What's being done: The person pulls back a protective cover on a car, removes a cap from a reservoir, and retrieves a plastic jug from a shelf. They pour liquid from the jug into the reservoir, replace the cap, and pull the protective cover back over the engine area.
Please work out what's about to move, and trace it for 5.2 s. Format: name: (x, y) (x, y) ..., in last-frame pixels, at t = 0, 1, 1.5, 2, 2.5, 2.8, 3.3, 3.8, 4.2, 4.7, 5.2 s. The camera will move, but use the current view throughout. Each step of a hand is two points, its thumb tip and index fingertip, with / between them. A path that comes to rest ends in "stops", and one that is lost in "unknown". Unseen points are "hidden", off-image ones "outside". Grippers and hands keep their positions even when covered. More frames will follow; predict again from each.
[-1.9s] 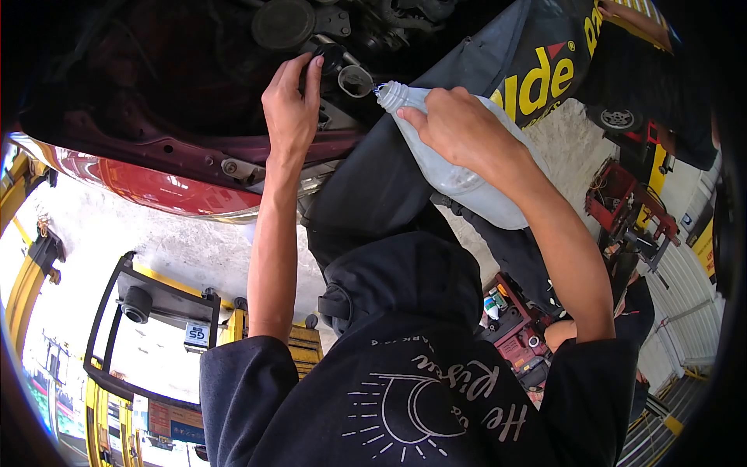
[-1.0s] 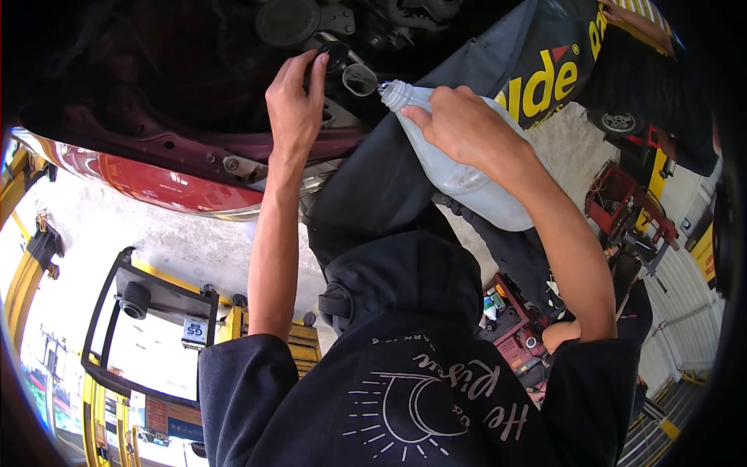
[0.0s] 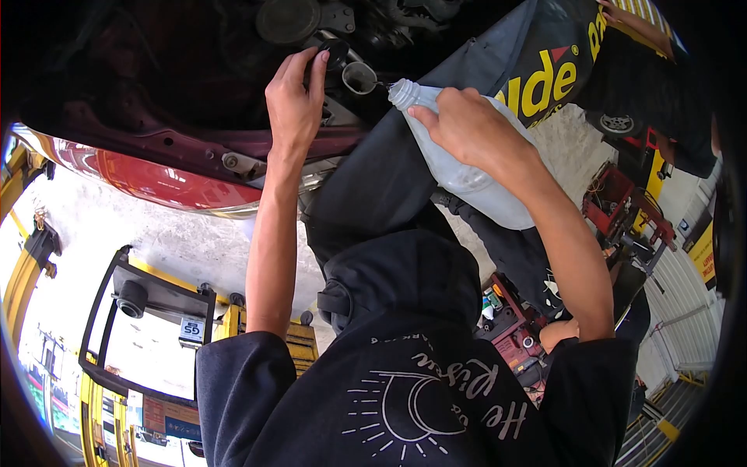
translucent white plastic jug: (481, 153) (484, 158) (487, 161) (491, 166) (493, 168) (494, 170) stops
right hand: (418, 110)/(445, 118) (424, 114)/(450, 122) (427, 118)/(455, 126) (429, 121)/(458, 131) (432, 122)/(460, 132) (434, 124)/(461, 134) (436, 127)/(462, 136) stops

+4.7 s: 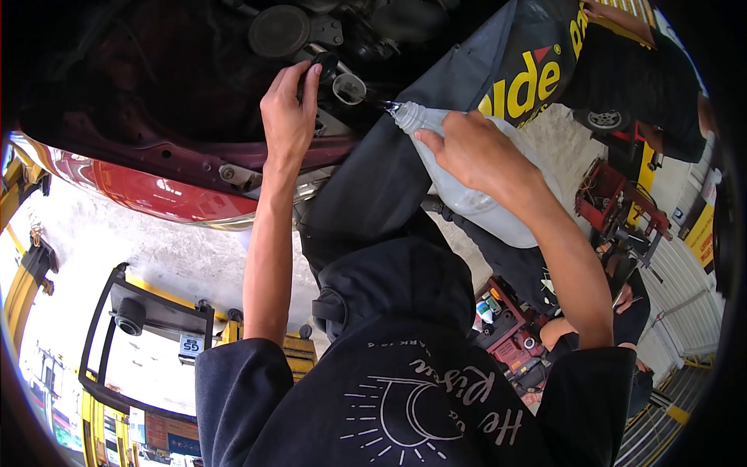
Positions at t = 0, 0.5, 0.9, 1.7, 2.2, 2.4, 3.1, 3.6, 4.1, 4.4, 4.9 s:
translucent white plastic jug: (487, 173) (487, 172) (488, 173) (489, 172) (478, 164) (467, 167) (473, 324) (383, 353) (376, 362) (431, 332) (551, 260)
black reservoir cap: (321, 69) (321, 69) (321, 70) (321, 70) (321, 70) (321, 72) (364, 89) (325, 57) (330, 64) (352, 83) (348, 77)
left hand: (317, 69)/(309, 64) (317, 69)/(309, 64) (318, 69)/(310, 64) (318, 70)/(309, 65) (319, 70)/(309, 64) (319, 68)/(309, 64) (356, 100)/(372, 74) (323, 63)/(340, 35) (324, 73)/(339, 43) (343, 99)/(363, 67) (343, 98)/(352, 62)
right hand: (426, 132)/(452, 140) (427, 132)/(452, 139) (427, 133)/(453, 140) (429, 133)/(453, 139) (420, 125)/(453, 136) (428, 124)/(460, 141) (480, 332)/(465, 328) (384, 361)/(374, 358) (374, 367)/(369, 366) (422, 344)/(419, 340) (532, 297)/(544, 291)

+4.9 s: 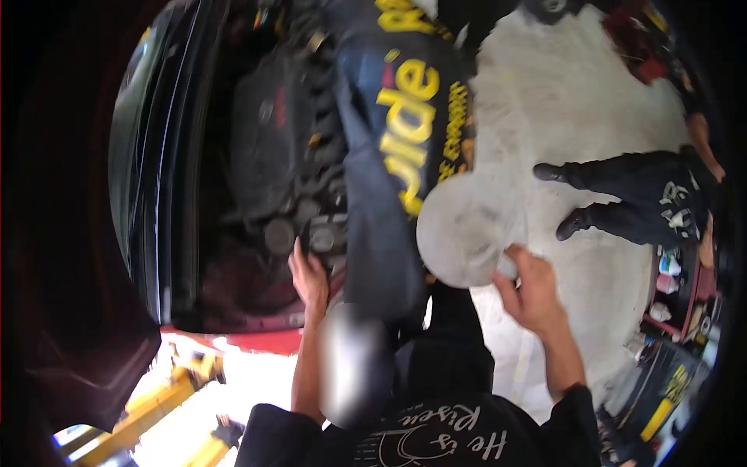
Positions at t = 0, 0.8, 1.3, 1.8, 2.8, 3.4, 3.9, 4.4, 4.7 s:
translucent white plastic jug: (469, 230) (352, 230) (344, 237) (350, 235) (350, 234) (350, 234) (349, 233) (345, 237) (342, 238)
black reservoir cap: (302, 245) (300, 254) (301, 256) stops
right hand: (487, 277)/(500, 259) (341, 236)/(354, 220) (328, 241)/(340, 225) (332, 240)/(347, 222) (332, 242)/(346, 224) unknown

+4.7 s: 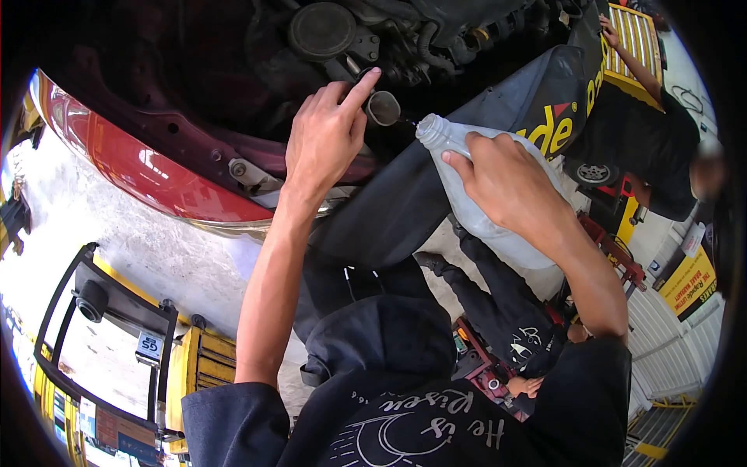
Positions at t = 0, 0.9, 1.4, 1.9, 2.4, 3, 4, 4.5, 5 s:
translucent white plastic jug: (495, 189) (500, 188) (511, 190) (516, 191) (518, 192) (521, 198) (527, 199) stops
right hand: (454, 156)/(478, 162) (454, 154)/(479, 162) (460, 157)/(482, 164) (462, 159)/(483, 165) (467, 160)/(486, 164) (465, 166)/(486, 168) (471, 167)/(491, 171) (472, 169)/(492, 173) (481, 168)/(494, 172)

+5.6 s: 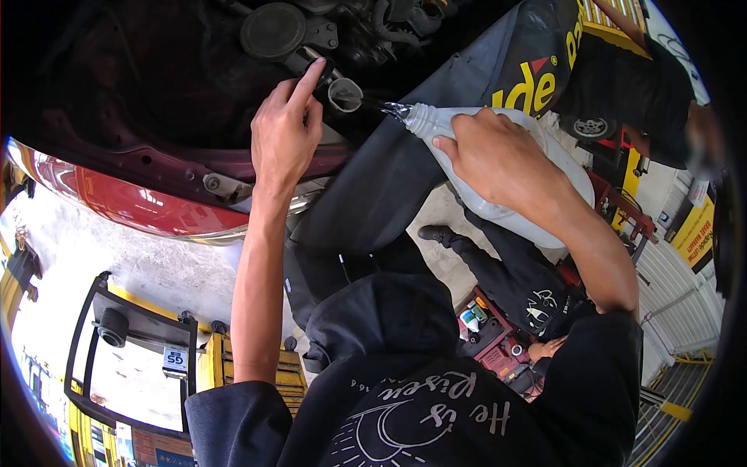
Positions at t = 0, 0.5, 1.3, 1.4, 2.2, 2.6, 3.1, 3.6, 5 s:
translucent white plastic jug: (509, 170) (510, 170) (478, 157) (471, 148) (459, 300) (443, 330) (407, 371) (389, 394) (391, 408)
black reservoir cap: (317, 88) (318, 88) (315, 91) (315, 93) (323, 95) (336, 89) (351, 63) (345, 71) (323, 46)
left hand: (310, 101)/(322, 63) (311, 102)/(321, 62) (312, 101)/(323, 62) (313, 100)/(324, 61) (320, 110)/(335, 73) (320, 121)/(342, 95) (372, 86)/(353, 73) (358, 91)/(350, 83) (347, 52)/(323, 47)
right hand: (441, 144)/(468, 144) (440, 144)/(466, 144) (442, 136)/(468, 140) (452, 142)/(480, 146) (480, 309)/(473, 310) (461, 336)/(451, 336) (426, 382)/(411, 381) (410, 414)/(397, 416) (410, 432)/(399, 434)

